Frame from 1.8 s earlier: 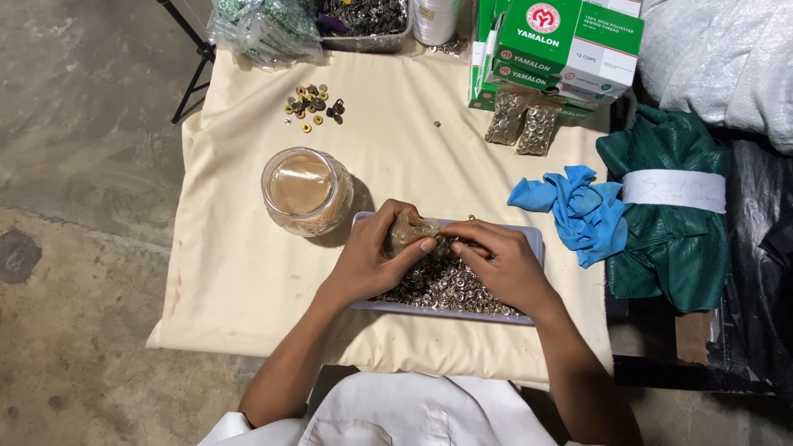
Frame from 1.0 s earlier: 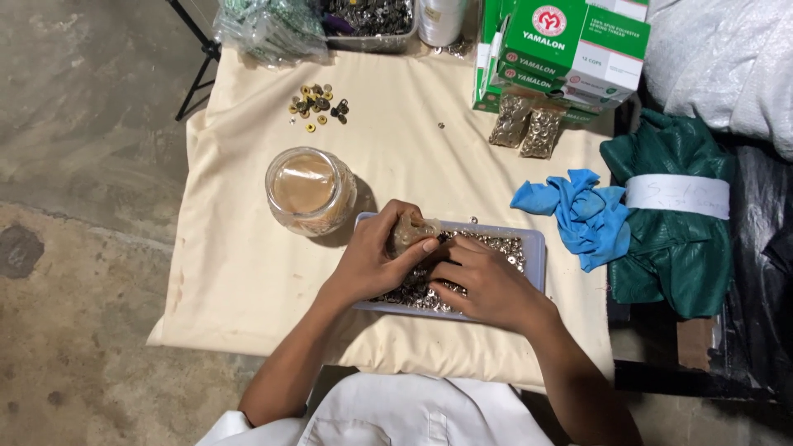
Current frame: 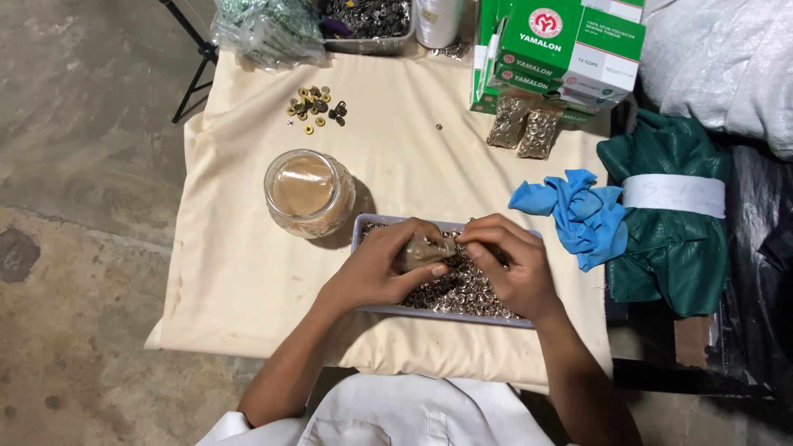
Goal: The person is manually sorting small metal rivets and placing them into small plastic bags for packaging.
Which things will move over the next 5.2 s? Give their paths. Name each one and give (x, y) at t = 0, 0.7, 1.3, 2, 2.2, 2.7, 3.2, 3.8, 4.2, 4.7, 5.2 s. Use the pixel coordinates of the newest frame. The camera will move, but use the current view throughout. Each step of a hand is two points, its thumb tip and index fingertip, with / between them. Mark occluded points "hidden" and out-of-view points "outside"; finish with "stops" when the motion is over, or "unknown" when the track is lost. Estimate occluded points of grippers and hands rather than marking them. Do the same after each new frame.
small clear plastic bag of rivets: (425, 250) (406, 236) (411, 236) stops
left hand: (444, 270)/(442, 237) (429, 242)/(425, 219) stops
right hand: (472, 246)/(458, 239) (419, 288)/(428, 283) (448, 260)/(432, 248) (458, 252)/(439, 232) (451, 269)/(440, 236) (451, 264)/(441, 242) (450, 277)/(443, 257) (454, 260)/(442, 250) (448, 264)/(441, 250) stops

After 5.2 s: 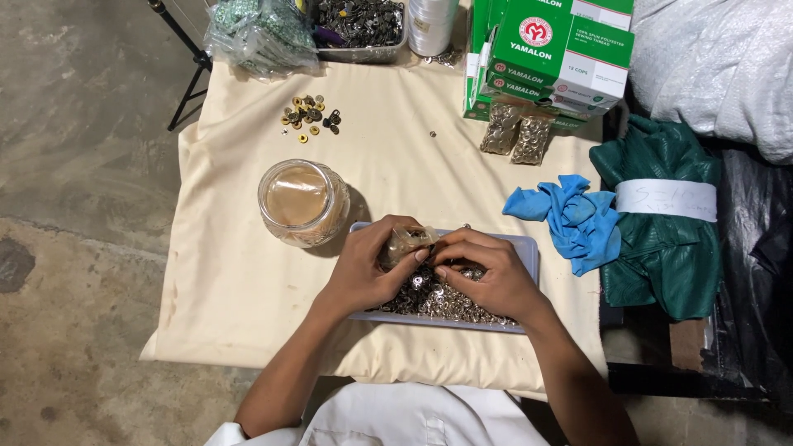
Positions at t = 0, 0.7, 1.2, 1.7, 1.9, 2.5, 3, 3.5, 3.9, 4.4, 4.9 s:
small clear plastic bag of rivets: (406, 244) (406, 244) (407, 244) (407, 245) (412, 250) (426, 258) (430, 257) (419, 247) stops
left hand: (424, 251)/(423, 230) (425, 250)/(421, 228) (425, 253)/(421, 229) (426, 255)/(424, 232) (431, 261)/(431, 232) (445, 277)/(447, 245) (433, 264)/(448, 239) (419, 249)/(430, 227) (423, 252)/(429, 240) (430, 261)/(436, 245) (432, 261)/(438, 237)
right hand: (440, 268)/(433, 261) (442, 271)/(436, 264) (441, 268)/(434, 263) (441, 266)/(437, 262) (446, 260)/(440, 249) (458, 258)/(452, 249) (471, 271)/(455, 244) (476, 260)/(465, 253) (448, 280)/(444, 275) (445, 278)/(442, 274) (461, 267)/(456, 259)

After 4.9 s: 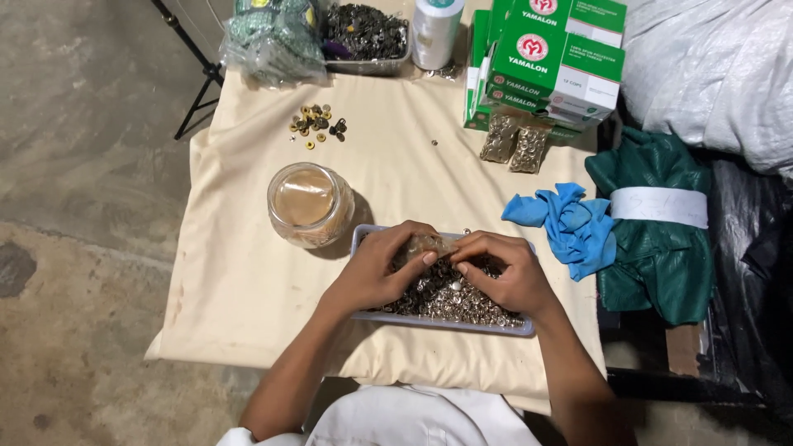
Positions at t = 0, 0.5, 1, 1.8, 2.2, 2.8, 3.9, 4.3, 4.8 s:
small clear plastic bag of rivets: (424, 248) (427, 247) (428, 249) (429, 262) (429, 267) (430, 262) (413, 238) stops
left hand: (434, 258)/(440, 236) (439, 254)/(442, 233) (440, 256)/(442, 232) (439, 274)/(444, 248) (442, 280)/(446, 252) (437, 274)/(444, 250) (411, 239)/(422, 226) (436, 266)/(433, 222) (428, 270)/(424, 218)
right hand: (461, 266)/(456, 258) (446, 261)/(451, 258) (443, 261)/(447, 262) (452, 263)/(450, 256) (454, 271)/(455, 261) (469, 254)/(465, 243) (452, 301)/(447, 264) (452, 273)/(441, 259) (454, 269)/(439, 252)

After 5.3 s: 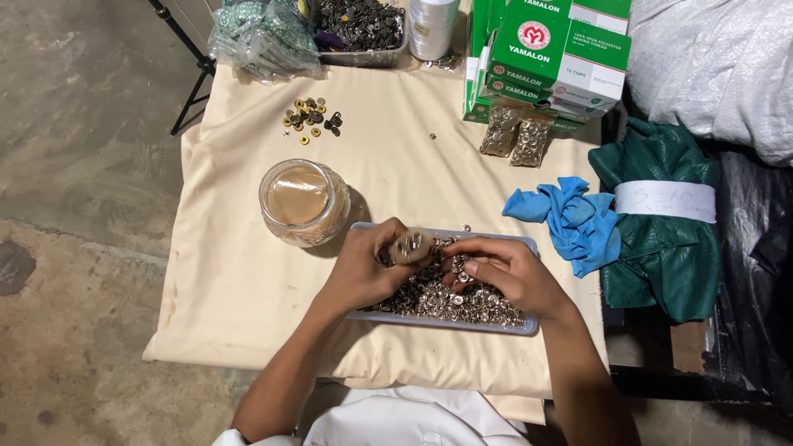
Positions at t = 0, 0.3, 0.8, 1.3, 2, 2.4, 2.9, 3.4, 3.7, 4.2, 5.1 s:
small clear plastic bag of rivets: (410, 248) (415, 249) (417, 241) (424, 250) (426, 250) (423, 267) (424, 272) (424, 276) (423, 273) (429, 268) (428, 262)
left hand: (422, 263)/(410, 252) (432, 263)/(418, 252) (423, 257)/(432, 240) (436, 261)/(442, 232) (436, 263)/(443, 234) (441, 291)/(447, 252) (433, 282)/(446, 262) (429, 284)/(444, 262) (434, 283)/(444, 260) (444, 283)/(443, 255) (438, 277)/(447, 247)
right hand: (465, 269)/(442, 252) (464, 274)/(449, 251) (446, 281)/(439, 267) (452, 276)/(444, 261) (455, 269)/(446, 255) (454, 275)/(449, 257) (453, 278)/(450, 267) (454, 279)/(451, 268) (442, 274)/(440, 270) (458, 263)/(445, 252) (452, 284)/(437, 260)

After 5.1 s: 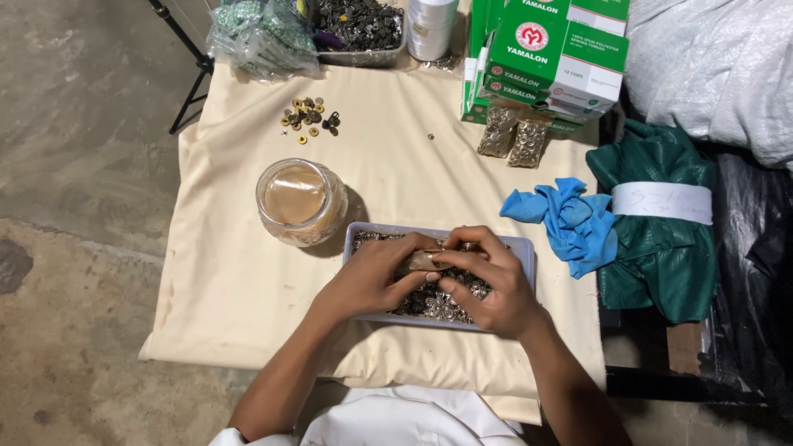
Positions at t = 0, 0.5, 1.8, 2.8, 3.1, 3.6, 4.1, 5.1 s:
small clear plastic bag of rivets: (423, 260) (424, 259) (425, 268) (429, 272) (432, 279) stops
left hand: (433, 275)/(441, 245) (434, 266)/(445, 239) (427, 267)/(437, 264) (426, 264)/(433, 259) (434, 275)/(439, 268) (433, 267)/(437, 259) (434, 270)/(440, 255) (431, 271)/(437, 266)
right hand: (446, 282)/(432, 258) (446, 265)/(441, 254) (442, 264)/(444, 250) (445, 268)/(443, 264) (450, 276)/(447, 275) (447, 267)/(449, 269) stops

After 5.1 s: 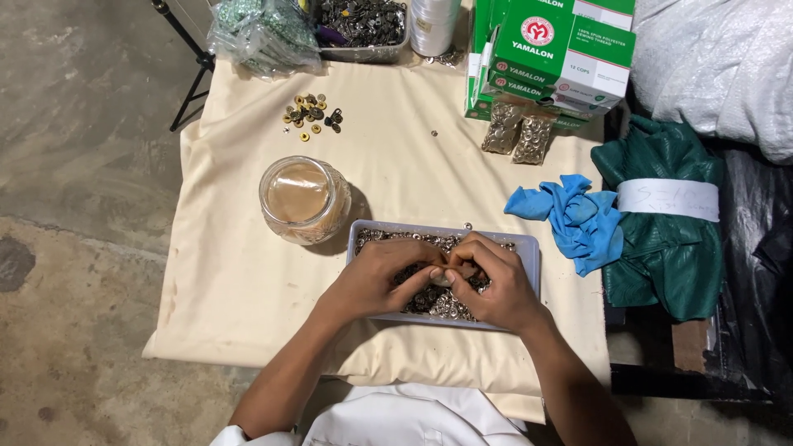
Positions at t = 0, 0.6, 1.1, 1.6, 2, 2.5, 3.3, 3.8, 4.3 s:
small clear plastic bag of rivets: (441, 275) (442, 277) (443, 277) (445, 278) (441, 277) (440, 274) (438, 271) (510, 201) (508, 130)
left hand: (436, 270)/(442, 265) (437, 271)/(441, 266) (437, 275)/(447, 271) (444, 275)/(454, 269) (439, 271)/(442, 268) (435, 264)/(441, 260) (428, 261)/(432, 259) (431, 255)/(436, 242) (409, 253)/(419, 252)
right hand: (448, 269)/(450, 269) (449, 269)/(447, 269) (450, 272)/(445, 267) (449, 269)/(449, 271) (444, 273)/(447, 272) (447, 269)/(453, 266) (450, 268)/(465, 273) (536, 195)/(536, 194) (547, 130)/(543, 106)

